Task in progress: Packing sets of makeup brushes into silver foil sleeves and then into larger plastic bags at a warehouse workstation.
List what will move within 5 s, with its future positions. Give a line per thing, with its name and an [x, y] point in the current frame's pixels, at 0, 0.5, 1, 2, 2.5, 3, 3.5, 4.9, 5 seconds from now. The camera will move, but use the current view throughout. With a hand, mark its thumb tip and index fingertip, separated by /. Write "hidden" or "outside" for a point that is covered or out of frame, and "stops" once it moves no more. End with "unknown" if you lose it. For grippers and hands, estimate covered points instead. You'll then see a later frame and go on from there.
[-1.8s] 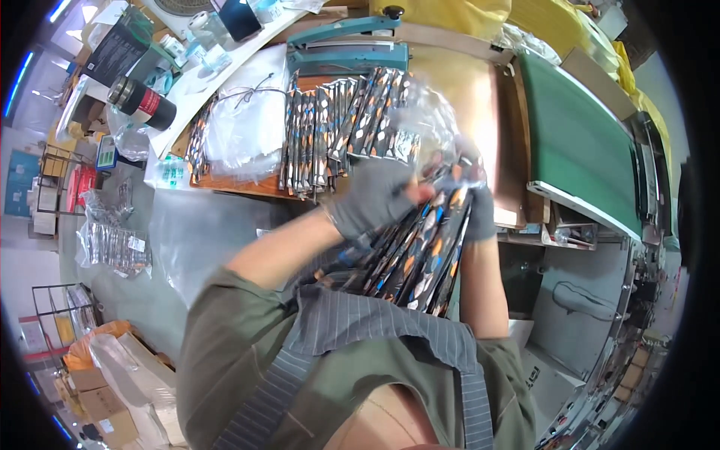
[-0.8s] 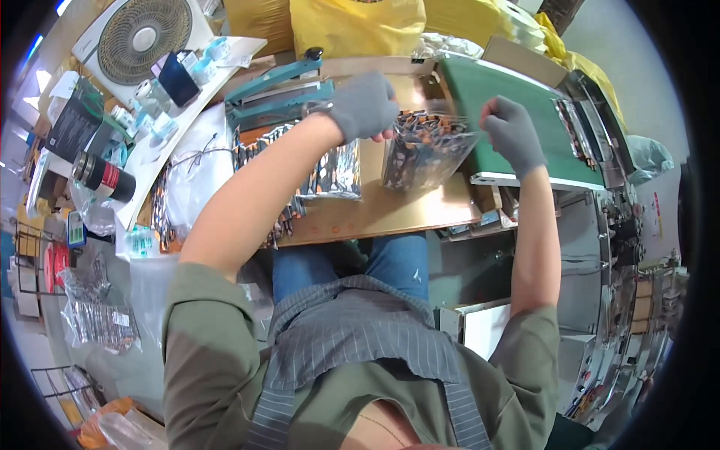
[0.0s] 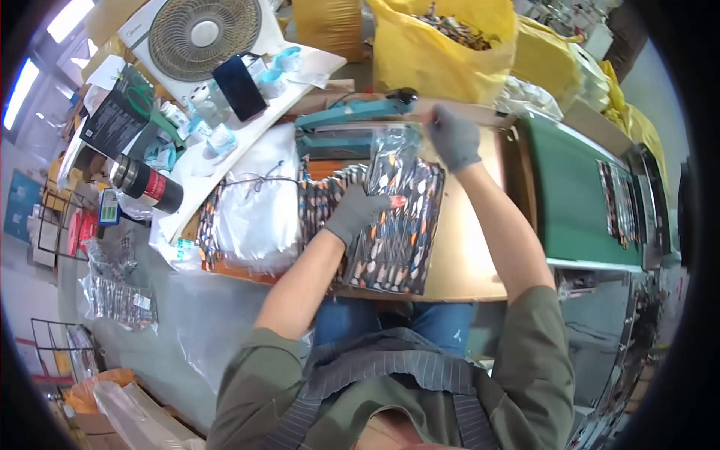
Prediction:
bundle of patterned sleeves: [389, 225] [359, 197] [355, 191] [278, 317] [147, 311] [249, 346] hidden hidden hidden
small clear plastic bag: [390, 211] [359, 192] [355, 187] [272, 308] [143, 310] [249, 346] hidden hidden hidden
clear pack of patterned sleeves: [425, 208] [425, 208] [425, 208] [287, 280] [150, 310] [252, 334] hidden hidden hidden
bundle of patterned sleeves: [324, 202] [324, 202] [324, 202] [324, 202] [324, 202] [324, 202] [324, 202] [365, 226] [374, 232]
large translucent plastic bag: [219, 332] [219, 332] [219, 332] [219, 332] [215, 342] [211, 357] [213, 349] [217, 344] [217, 344]
left hand: [400, 204]/[391, 196] [355, 167]/[352, 172] [351, 163]/[349, 169] [224, 330]/[216, 315] [247, 373]/[241, 370] [229, 395]/[223, 397] [202, 391]/[196, 395] [377, 253]/[364, 190] [387, 255]/[379, 198]
right hand: [418, 118]/[432, 121] [397, 107]/[406, 110] [404, 114]/[412, 114] [310, 309]/[293, 280] [159, 306]/[145, 284] [251, 336]/[233, 337] [227, 313]/[225, 291] [375, 253]/[381, 173] [371, 262]/[380, 183]

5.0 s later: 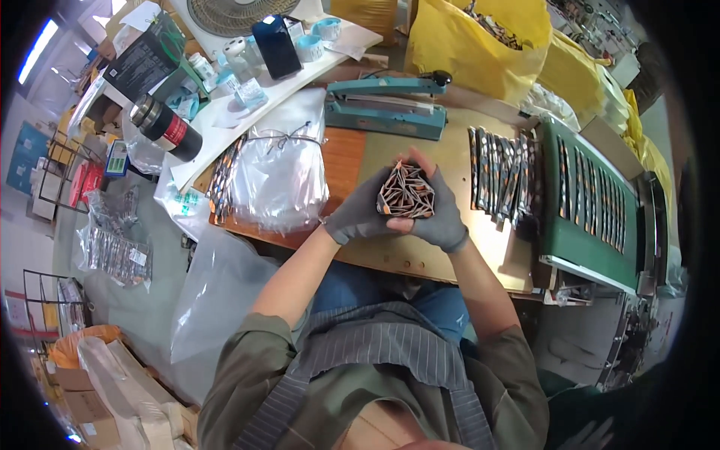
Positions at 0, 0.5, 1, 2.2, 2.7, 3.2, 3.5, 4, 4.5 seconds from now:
bundle of patterned sleeves: [406, 191] [396, 288] [387, 289] [436, 259] [420, 222] [395, 177] [403, 122] [416, 164] [407, 181]
small clear plastic bag: hidden hidden [281, 184] [435, 259] [421, 224] [386, 184] [405, 141] [418, 167] [409, 185]
left hand: [408, 223]/[407, 168] [403, 263]/[417, 233] [262, 183]/[260, 182] [415, 237]/[402, 248] [403, 188]/[390, 195] [381, 131]/[374, 126] [367, 91]/[360, 87] [391, 115]/[389, 114] [414, 127]/[417, 134]
right hand: [395, 225]/[412, 151] [408, 231]/[412, 167] [385, 228]/[368, 212] [452, 234]/[455, 226] [447, 187]/[447, 185] [486, 125]/[485, 116] [453, 103]/[453, 106] [490, 139]/[486, 138] [455, 141]/[469, 118]

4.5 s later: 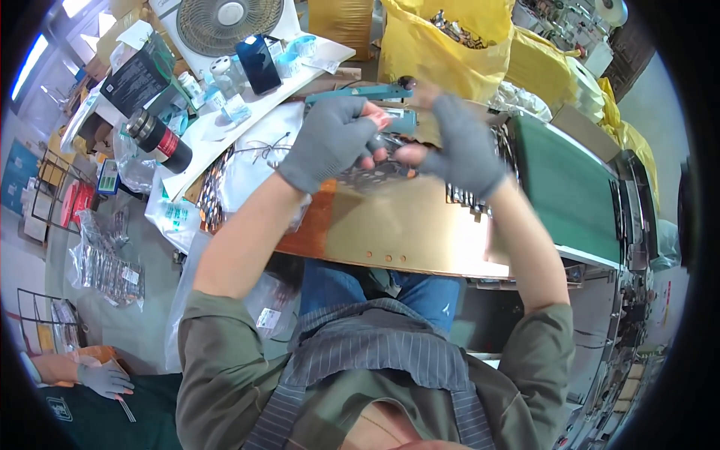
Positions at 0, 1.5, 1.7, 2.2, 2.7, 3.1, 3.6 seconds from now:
bundle of patterned sleeves: [377, 166] [360, 166] [349, 174] [338, 177] stops
small clear plastic bag: [377, 166] [360, 163] [349, 171] [338, 177] stops
bundle of patterned sleeves: [478, 180] [478, 180] [481, 174] [444, 188] [425, 177] [387, 267] [367, 283]
left hand: [382, 122]/[386, 129] [354, 152]/[355, 155] [347, 153]/[335, 146] [451, 158]/[441, 175] [418, 216]/[411, 154] [384, 251]/[403, 236] [251, 171]/[247, 180]
right hand: [421, 132]/[432, 111] [408, 104]/[426, 98] [481, 137]/[510, 138] [449, 164]/[453, 176] [429, 205]/[450, 140] [386, 205]/[377, 178] [359, 218]/[343, 211]

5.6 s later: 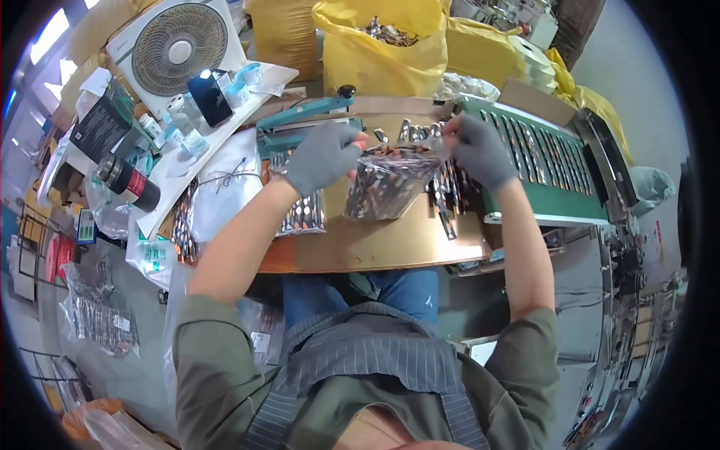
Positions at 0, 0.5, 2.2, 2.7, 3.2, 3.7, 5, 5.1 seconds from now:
bundle of patterned sleeves: [299, 202] [299, 202] [167, 284] [234, 322] [201, 331] hidden hidden hidden
small clear plastic bag: [299, 202] [299, 202] [167, 284] [234, 322] [201, 331] hidden hidden hidden
bundle of patterned sleeves: [388, 182] [323, 190] [167, 285] [233, 323] [201, 331] hidden hidden hidden
small clear plastic bag: [388, 182] [323, 183] [167, 285] [233, 323] [201, 331] hidden hidden hidden
bundle of patterned sleeves: [444, 174] [444, 174] [444, 174] [444, 174] [444, 174] [420, 160] [362, 172] [355, 177]
large translucent plastic bag: [257, 332] [257, 332] [189, 357] [204, 336] [191, 342] [201, 321] stops
left hand: [361, 145]/[365, 145] [337, 180]/[334, 165] [163, 353]/[147, 353] [166, 370]/[181, 374] [167, 376]/[181, 385] [182, 289]/[176, 280] [359, 202]/[341, 150] [363, 215]/[349, 170]
right hand: [443, 144]/[446, 135] [349, 117]/[360, 121] [179, 255]/[173, 265] [244, 335]/[230, 333] [224, 304]/[177, 296] [417, 136]/[443, 116] [367, 191]/[370, 136] [341, 201]/[354, 148]

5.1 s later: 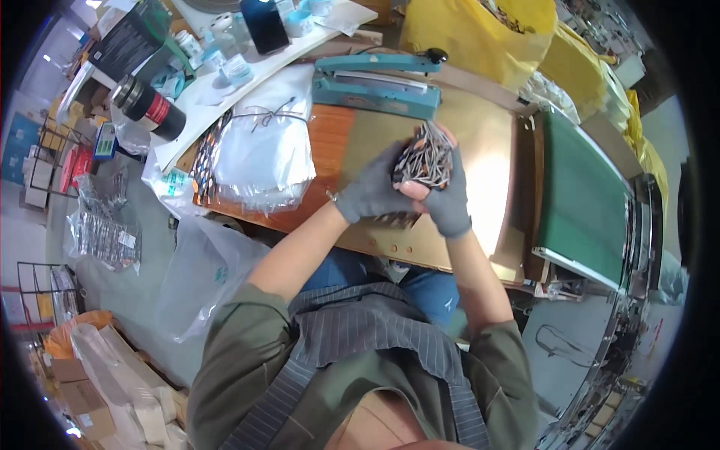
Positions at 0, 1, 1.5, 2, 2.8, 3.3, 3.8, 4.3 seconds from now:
bundle of patterned sleeves: [424, 160] [346, 279] [391, 294] [398, 261] [422, 176] [384, 171] [376, 143] [373, 139]
small clear plastic bag: hidden [275, 174] [361, 179] [399, 235] [421, 178] [388, 163] [376, 144] [373, 139]
left hand: [421, 209]/[419, 150] [315, 178]/[323, 188] [422, 240]/[401, 230] [392, 189]/[382, 179] [400, 133]/[406, 138] [396, 153]/[393, 144] [376, 121]/[375, 122] [375, 119]/[371, 117]
right hand: [407, 194]/[436, 129] [353, 197]/[338, 187] [407, 182]/[388, 176] [460, 204]/[460, 204] [506, 129]/[518, 110] [428, 76]/[441, 76] [431, 70]/[438, 76] [429, 68]/[439, 75]

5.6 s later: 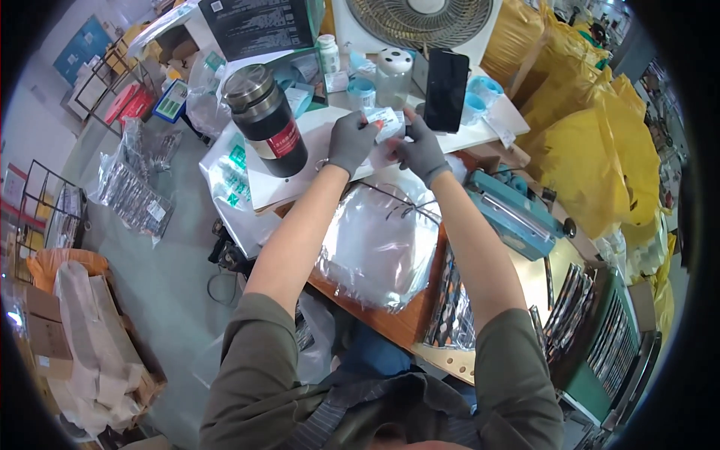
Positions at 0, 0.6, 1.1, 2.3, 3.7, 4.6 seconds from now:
bundle of patterned sleeves: [569, 309] [569, 309] [569, 309] [569, 309] [569, 309] [549, 302]
large translucent plastic bag: [313, 337] [313, 337] [313, 337] [272, 368] [335, 388] hidden
roll of labels on blue backing: [386, 124] [349, 154] [358, 136] [374, 138] [374, 138] hidden
white label: [385, 120] [348, 148] [169, 214] hidden hidden hidden
left hand: [378, 127]/[371, 128] [330, 170]/[313, 145] [148, 230]/[150, 225] [267, 368]/[263, 352] [522, 334]/[518, 340] [548, 287]/[544, 270]
right hand: [393, 143]/[404, 112] [363, 162]/[364, 161] [352, 155]/[338, 124] [337, 354]/[325, 344] [528, 368]/[538, 359] [566, 304]/[563, 284]

